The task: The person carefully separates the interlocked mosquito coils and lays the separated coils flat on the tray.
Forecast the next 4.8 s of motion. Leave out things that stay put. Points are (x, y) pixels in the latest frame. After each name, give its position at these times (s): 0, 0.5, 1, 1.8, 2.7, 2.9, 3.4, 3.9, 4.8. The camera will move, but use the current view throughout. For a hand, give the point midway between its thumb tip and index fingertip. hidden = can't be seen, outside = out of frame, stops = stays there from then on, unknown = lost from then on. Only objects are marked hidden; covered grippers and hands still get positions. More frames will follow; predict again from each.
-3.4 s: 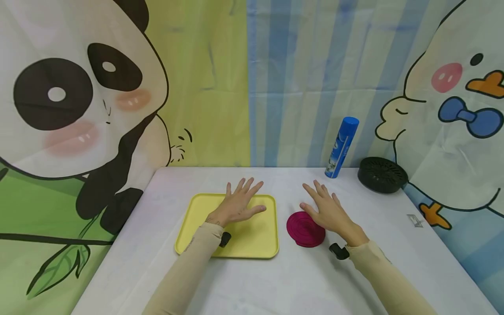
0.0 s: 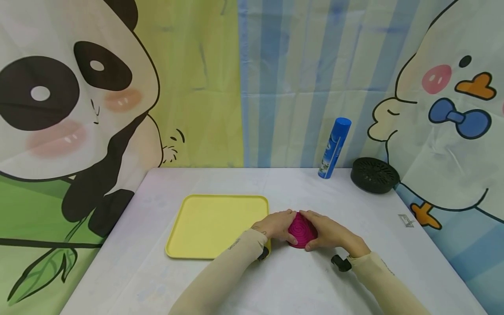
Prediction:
magenta spiral mosquito coil: (301, 229) (301, 230) (301, 229) (301, 227) (301, 226) (301, 224) (300, 213) (299, 206) (299, 200)
magenta spiral mosquito coil: (302, 230) (302, 230) (302, 230) (302, 228) (301, 227) (302, 225) (302, 214) (299, 207) (300, 201)
left hand: (296, 231) (297, 230) (297, 228) (293, 223) (290, 215) (289, 213) (287, 207) (284, 202) (282, 197)
right hand: (301, 229) (300, 229) (301, 228) (303, 228) (309, 221) (311, 217) (315, 213) (314, 206) (316, 201)

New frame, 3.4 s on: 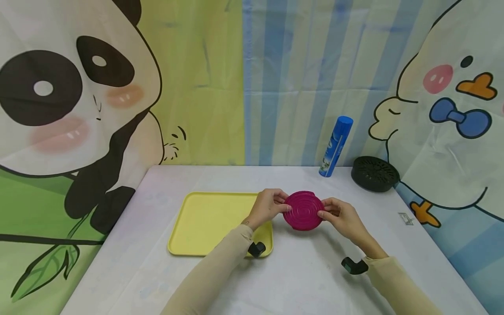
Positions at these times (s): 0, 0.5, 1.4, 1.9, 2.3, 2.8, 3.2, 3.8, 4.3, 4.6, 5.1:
magenta spiral mosquito coil: (302, 211) (301, 204) (302, 198) (301, 197) stops
magenta spiral mosquito coil: (304, 212) (302, 205) (303, 199) stops
left hand: (289, 205) (286, 200) (284, 195) (283, 193) (281, 192) stops
right hand: (317, 211) (316, 204) (318, 199) stops

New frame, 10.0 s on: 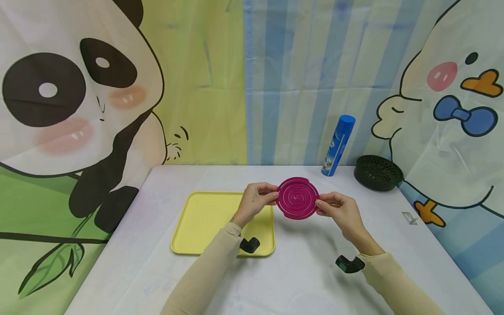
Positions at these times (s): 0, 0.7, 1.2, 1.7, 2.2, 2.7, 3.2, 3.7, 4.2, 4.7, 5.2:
magenta spiral mosquito coil: (297, 198) (296, 197) (296, 196) (294, 193) (296, 195) (294, 194) (291, 195) (288, 194) (279, 195) (272, 196) (259, 198)
left hand: (278, 193) (276, 193) (276, 192) (275, 190) (276, 191) (275, 191) (272, 191) (269, 191) (261, 192) (254, 194) (241, 197)

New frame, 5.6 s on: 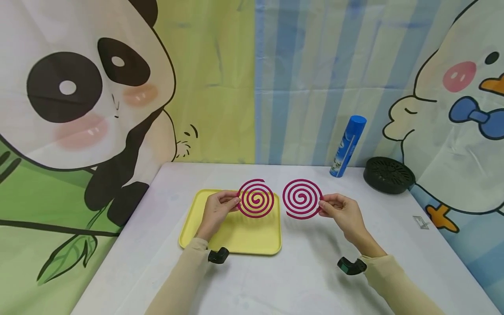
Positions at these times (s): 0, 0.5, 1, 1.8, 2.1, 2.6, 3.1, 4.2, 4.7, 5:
magenta spiral mosquito coil: (256, 199) (243, 200) (231, 203) (219, 213) (218, 216) (218, 218) (218, 219) (215, 220) stops
magenta spiral mosquito coil: (302, 199) (296, 201) (286, 204) (276, 209) (273, 210) (273, 213) (272, 213) (266, 215) (261, 217) (259, 218)
left hand: (237, 197) (224, 199) (213, 202) (200, 212) (199, 214) (199, 219) (212, 214) (219, 225) (235, 219) (237, 219)
right hand: (319, 202) (313, 204) (302, 206) (291, 210) (290, 211) (289, 213) (287, 213) (280, 215) (274, 216) (272, 216)

